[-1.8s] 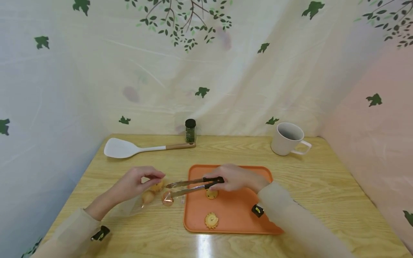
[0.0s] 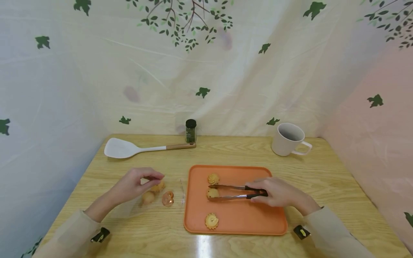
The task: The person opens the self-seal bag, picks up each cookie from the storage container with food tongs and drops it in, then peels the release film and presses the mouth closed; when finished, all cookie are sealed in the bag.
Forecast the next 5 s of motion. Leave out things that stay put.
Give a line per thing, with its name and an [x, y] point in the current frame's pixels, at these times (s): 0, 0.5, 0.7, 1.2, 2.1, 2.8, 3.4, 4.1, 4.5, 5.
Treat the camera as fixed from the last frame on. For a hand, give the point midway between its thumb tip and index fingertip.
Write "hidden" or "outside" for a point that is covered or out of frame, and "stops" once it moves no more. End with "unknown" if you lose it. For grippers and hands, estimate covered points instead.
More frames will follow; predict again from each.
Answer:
metal food tongs with black handles: [239, 192] [240, 192] [241, 191] [242, 192] [214, 186] [181, 183] [176, 186] [200, 186] [232, 200] [247, 213]
round golden cookie: [213, 193] [215, 193] [218, 191] [219, 191] [190, 187] [156, 188] [155, 201] stops
right hand: [247, 193] [249, 192] [250, 192] [251, 191] [224, 186] [192, 186] [188, 186] [213, 188] [241, 198] [255, 211]

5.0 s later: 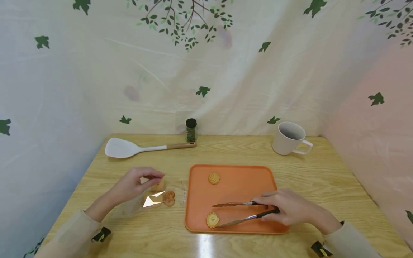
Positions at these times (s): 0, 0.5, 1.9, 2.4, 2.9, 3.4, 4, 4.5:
metal food tongs with black handles: [247, 212] [245, 213] [235, 206] [228, 189] [205, 186] [184, 187] [177, 188] [180, 188]
round scalloped cookie with dark specks: [212, 220] [212, 220] [203, 210] [196, 191] [176, 191] [158, 194] [151, 195] [152, 198]
right hand: [256, 210] [254, 211] [245, 205] [238, 189] [215, 188] [197, 190] [187, 186] [190, 187]

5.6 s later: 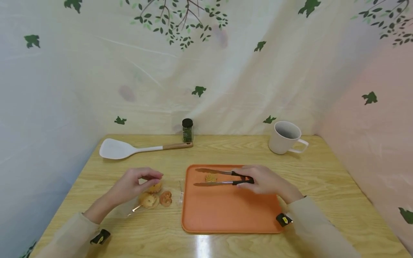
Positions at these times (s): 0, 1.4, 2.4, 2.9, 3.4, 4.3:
metal food tongs with black handles: [225, 178] [234, 183] [236, 182] [239, 182] [238, 183] [194, 189]
round swirl butter cookie: [210, 178] [210, 178] [211, 179] [213, 180] [211, 182] [166, 193]
right hand: [234, 181] [244, 190] [246, 190] [250, 191] [246, 189] [207, 194]

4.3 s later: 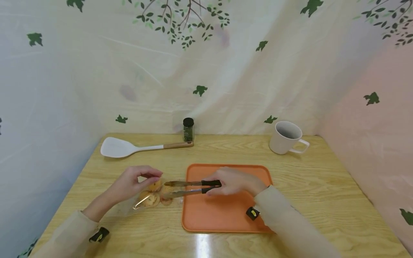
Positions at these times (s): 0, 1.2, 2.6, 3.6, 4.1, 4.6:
metal food tongs with black handles: [194, 188] [201, 185] [305, 180] [312, 187] stops
left hand: [160, 178] [161, 179] [159, 179] [160, 179] [159, 178] [163, 168]
right hand: [207, 194] [213, 190] [307, 183] [316, 187] [315, 188] [252, 185]

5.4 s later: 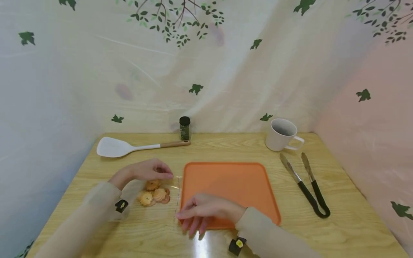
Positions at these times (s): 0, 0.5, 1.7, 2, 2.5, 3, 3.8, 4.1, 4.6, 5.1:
clear self-seal bag with cookies: [147, 197] [149, 188] [153, 187] [151, 186] [158, 175] [193, 178] [225, 188] stops
left hand: [172, 177] [165, 168] [144, 163] [139, 163] [139, 163] [167, 166] [207, 173] [206, 177] [208, 181] [211, 180]
right hand: [180, 220] [178, 201] [168, 168] [166, 168] [175, 162] [207, 160] [244, 175] [244, 173] [244, 170] [233, 163]

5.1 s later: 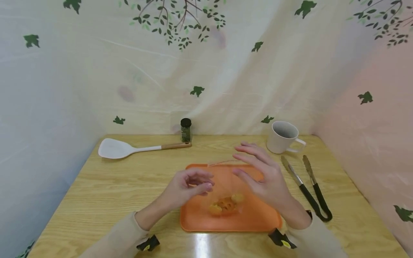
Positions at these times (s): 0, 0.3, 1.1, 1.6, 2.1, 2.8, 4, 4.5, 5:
right hand: [234, 164] [215, 168] [218, 167] [216, 171] [217, 174] [216, 176] [218, 179] [220, 174] [220, 175]

